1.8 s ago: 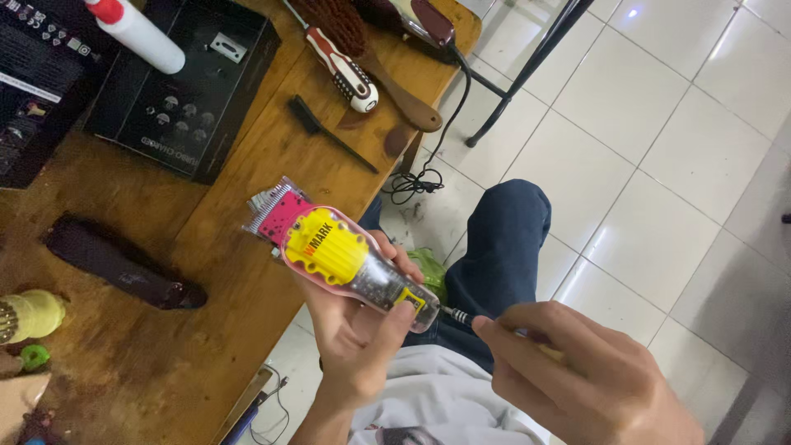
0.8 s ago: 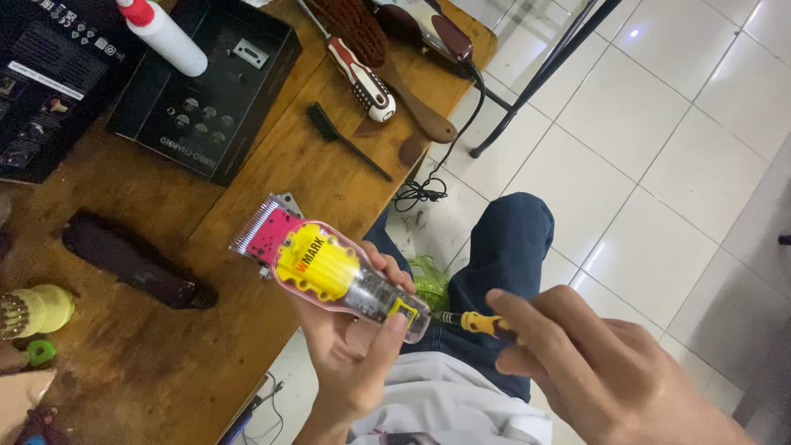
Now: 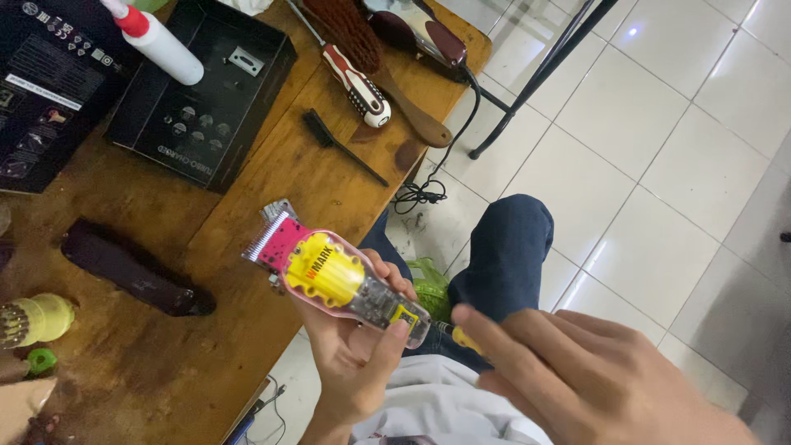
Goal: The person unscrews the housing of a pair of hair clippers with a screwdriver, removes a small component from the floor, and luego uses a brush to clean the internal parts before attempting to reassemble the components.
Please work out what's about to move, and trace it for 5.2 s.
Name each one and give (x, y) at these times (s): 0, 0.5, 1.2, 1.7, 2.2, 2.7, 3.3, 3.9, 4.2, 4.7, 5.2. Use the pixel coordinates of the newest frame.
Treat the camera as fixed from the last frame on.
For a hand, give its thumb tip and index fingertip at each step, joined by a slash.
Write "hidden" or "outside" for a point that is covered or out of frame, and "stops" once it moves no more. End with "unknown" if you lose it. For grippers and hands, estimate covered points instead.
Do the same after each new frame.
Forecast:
pink and yellow hair clipper: (339, 279) (348, 282) (350, 280) (358, 283) (354, 287) (347, 289) (342, 291) (341, 294) (335, 298) (223, 285) (249, 263)
small yellow screwdriver: (476, 344) (481, 348) (495, 349) (513, 357) (486, 358) (490, 358) (481, 354) (478, 351) (481, 352) (467, 204) (363, 211)
silver clipper blade: (265, 235) (279, 235) (284, 234) (297, 232) (288, 240) (280, 242) (268, 247) (269, 253) (263, 256) (123, 263) (170, 240)
left hand: (403, 326)/(326, 243) (406, 330)/(330, 245) (408, 332)/(324, 245) (417, 332)/(343, 245) (414, 339)/(343, 252) (414, 340)/(336, 254) (408, 338)/(338, 259) (409, 338)/(339, 265) (402, 345)/(328, 265) (289, 315)/(246, 260) (294, 300)/(248, 231)
right hand: (511, 402)/(473, 332) (490, 393)/(465, 313) (494, 400)/(473, 336) (492, 422)/(489, 353) (485, 394)/(476, 320) (519, 421)/(476, 355) (526, 426)/(496, 363) (509, 417)/(480, 357) (487, 365)/(494, 341) (444, 216)/(447, 194) (351, 217)/(336, 193)

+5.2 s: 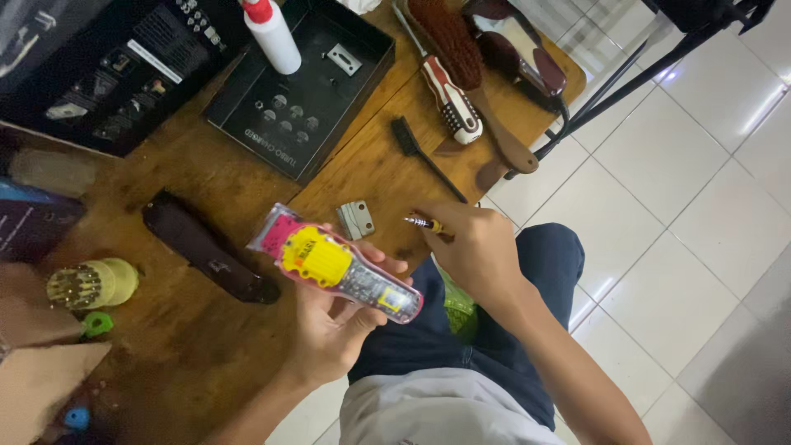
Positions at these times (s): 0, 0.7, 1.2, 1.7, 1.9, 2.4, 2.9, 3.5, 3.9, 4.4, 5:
pink and yellow hair clipper: (336, 265) (334, 259) (332, 261) (338, 269) (350, 272) (410, 282) (424, 286) (442, 292) (455, 303) (450, 306) (442, 300)
small yellow screwdriver: (442, 229) (457, 263) (459, 313) (466, 313) (485, 318) (549, 338) (566, 347) (720, 428) outside outside outside
silver clipper blade: (266, 227) (268, 224) (259, 233) (260, 243) (269, 241) (333, 244) (347, 245) (367, 234) (385, 238) (379, 237) (362, 242)
left hand: (380, 314)/(336, 230) (379, 303)/(359, 246) (387, 302)/(347, 236) (394, 315)/(349, 245) (414, 326)/(376, 258) (478, 342)/(436, 268) (490, 345)/(449, 268) (497, 354)/(449, 269) (504, 376)/(461, 278) (500, 380)/(456, 282) (504, 376)/(445, 272)
right hand: (427, 232)/(419, 205) (427, 266)/(426, 253) (420, 311)/(421, 315) (421, 314)/(437, 324) (443, 322)/(465, 329) (504, 342)/(526, 350) (522, 345)/(540, 357) (689, 410)/(746, 372) outside/(726, 434) (633, 429)/(687, 418) outside/(644, 415)

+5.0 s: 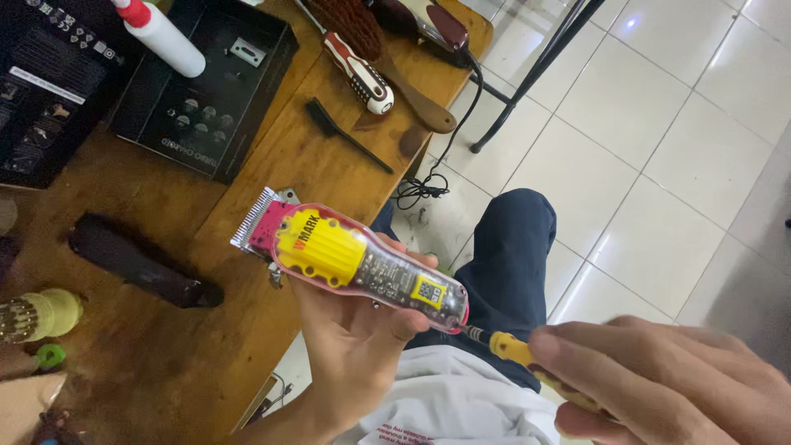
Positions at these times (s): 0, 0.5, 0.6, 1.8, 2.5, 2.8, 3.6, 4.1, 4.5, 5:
pink and yellow hair clipper: (352, 258) (353, 264) (353, 266) (362, 263) (369, 276) (370, 276) (362, 265) (363, 265) (348, 253) (341, 254)
small yellow screwdriver: (544, 366) (545, 361) (558, 368) (548, 363) (539, 359) (549, 364) (512, 351) (533, 358) (531, 333) (523, 344)
silver clipper blade: (251, 218) (248, 226) (247, 229) (270, 221) (278, 233) (280, 231) (271, 219) (273, 220) (256, 208) (243, 214)
left hand: (424, 317)/(355, 232) (437, 322)/(353, 238) (437, 323)/(351, 240) (440, 321)/(363, 240) (452, 338)/(382, 252) (444, 340)/(377, 252) (443, 333)/(374, 243) (448, 332)/(377, 237) (427, 316)/(358, 230) (427, 322)/(328, 228)
right hand: (552, 380)/(547, 317) (547, 394)/(544, 329) (544, 400)/(545, 341) (559, 383)/(544, 307) (563, 411)/(535, 322) (560, 399)/(549, 322) (558, 415)/(527, 352) (561, 391)/(527, 324) (545, 394)/(526, 300) (529, 386)/(518, 320)

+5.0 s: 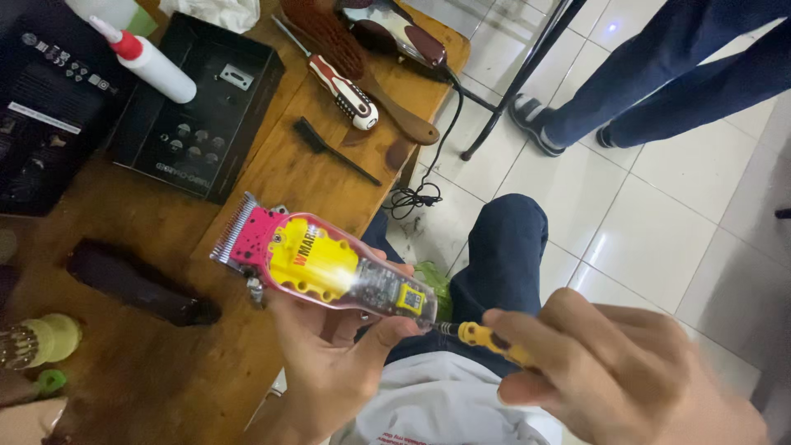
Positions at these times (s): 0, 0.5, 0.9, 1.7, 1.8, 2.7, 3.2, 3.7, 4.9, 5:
pink and yellow hair clipper: (328, 263) (314, 257) (327, 257) (316, 250) (308, 247) (252, 217) (211, 240) (299, 268) (295, 282) (301, 280)
small yellow screwdriver: (504, 345) (510, 346) (501, 346) (475, 326) (478, 323) (391, 227) (328, 167) (299, 176) stops
silver clipper blade: (232, 229) (217, 212) (236, 213) (227, 205) (216, 203) (164, 186) (121, 200) (276, 213) (265, 228) (276, 225)
left hand: (413, 326)/(314, 239) (395, 316)/(316, 226) (406, 320)/(327, 226) (391, 308)/(318, 226) (384, 306)/(304, 219) (333, 259)/(256, 190) (265, 272)/(214, 207) (340, 286)/(307, 229) (315, 273)/(293, 250) (320, 273)/(301, 250)
right hand: (512, 386)/(498, 322) (519, 389)/(520, 340) (521, 381)/(509, 330) (537, 368)/(480, 309) (502, 356)/(469, 296) (386, 234)/(388, 207) (346, 194)/(339, 154) (324, 207)/(320, 173) (362, 124)/(366, 104) (345, 113)/(349, 81)

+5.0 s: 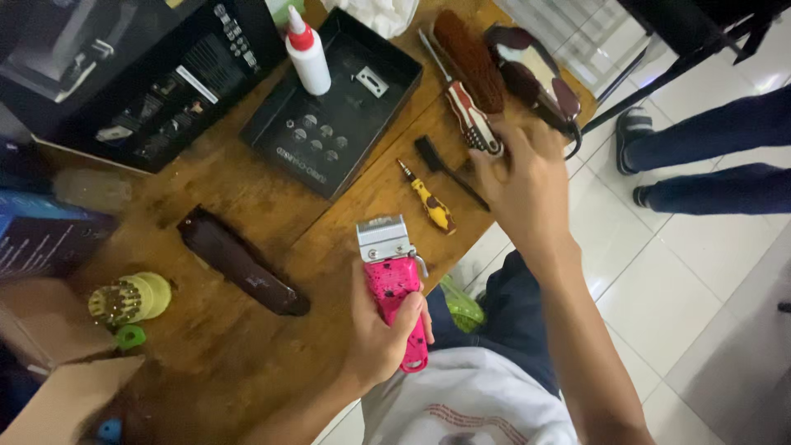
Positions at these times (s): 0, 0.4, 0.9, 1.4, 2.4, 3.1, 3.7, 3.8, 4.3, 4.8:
pink and yellow hair clipper: (395, 297) (400, 297) (404, 293) (405, 289) (397, 291) (333, 265) (266, 215) (266, 208) (260, 203) (256, 200)
stars-and-stripes screwdriver: (468, 111) (484, 109) (671, 317) (615, 313) (587, 263) (496, 175) (427, 89) (417, 77) (420, 97) (422, 104)
silver clipper blade: (383, 237) (392, 243) (413, 254) (416, 254) (406, 249) (329, 207) (263, 147) (263, 140) (262, 138) (258, 134)
left hand: (418, 295)/(400, 267) (419, 299)/(401, 268) (429, 306)/(407, 263) (430, 301)/(405, 260) (423, 295)/(395, 261) (361, 257)/(338, 243) (295, 201)/(262, 191) (292, 194)/(261, 180) (286, 192)/(254, 179) (281, 189)/(247, 178)
right hand: (481, 151)/(498, 125) (483, 135)/(504, 112) (663, 285)/(665, 245) (616, 297)/(623, 259) (607, 289)/(597, 253) (519, 233)/(493, 113) (453, 73)/(438, 19) (429, 92)/(409, 7) (421, 73)/(428, 36) (437, 117)/(440, 76)

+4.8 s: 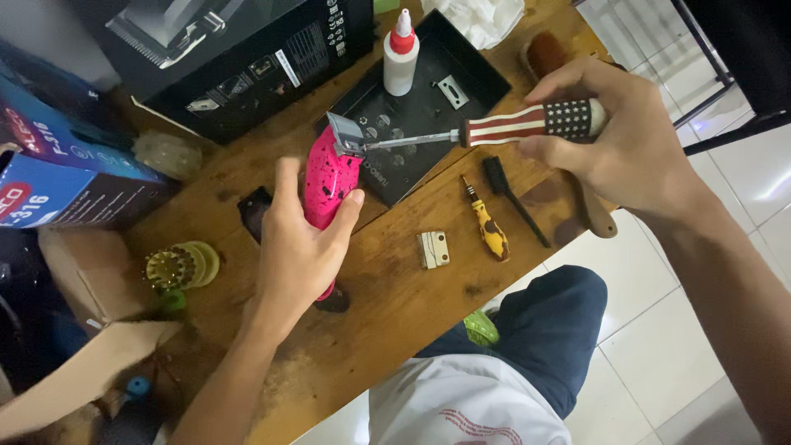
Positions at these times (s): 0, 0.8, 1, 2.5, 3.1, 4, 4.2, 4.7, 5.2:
pink and yellow hair clipper: (331, 198) (334, 200) (336, 200) (344, 198) (348, 193) (330, 184) (333, 184) (338, 187) (338, 187)
stars-and-stripes screwdriver: (504, 127) (516, 130) (508, 132) (528, 142) (531, 107) (513, 136) (514, 134) (507, 148) (526, 144)
silver clipper blade: (346, 133) (351, 137) (355, 138) (371, 155) (379, 151) (359, 141) (363, 140) (366, 148) (400, 168)
left hand: (357, 191)/(326, 174) (364, 195)/(327, 179) (365, 197)/(331, 179) (371, 203)/(343, 187) (375, 196)/(346, 174) (356, 190)/(330, 171) (360, 193)/(330, 180) (361, 195)/(329, 180) (361, 196)/(333, 186)
right hand: (525, 147)/(536, 107) (543, 151)/(555, 109) (535, 151)/(544, 109) (567, 150)/(578, 78) (552, 133)/(577, 37) (561, 126)/(558, 74) (547, 120)/(549, 81) (521, 135)/(534, 126) (536, 148)/(552, 127)

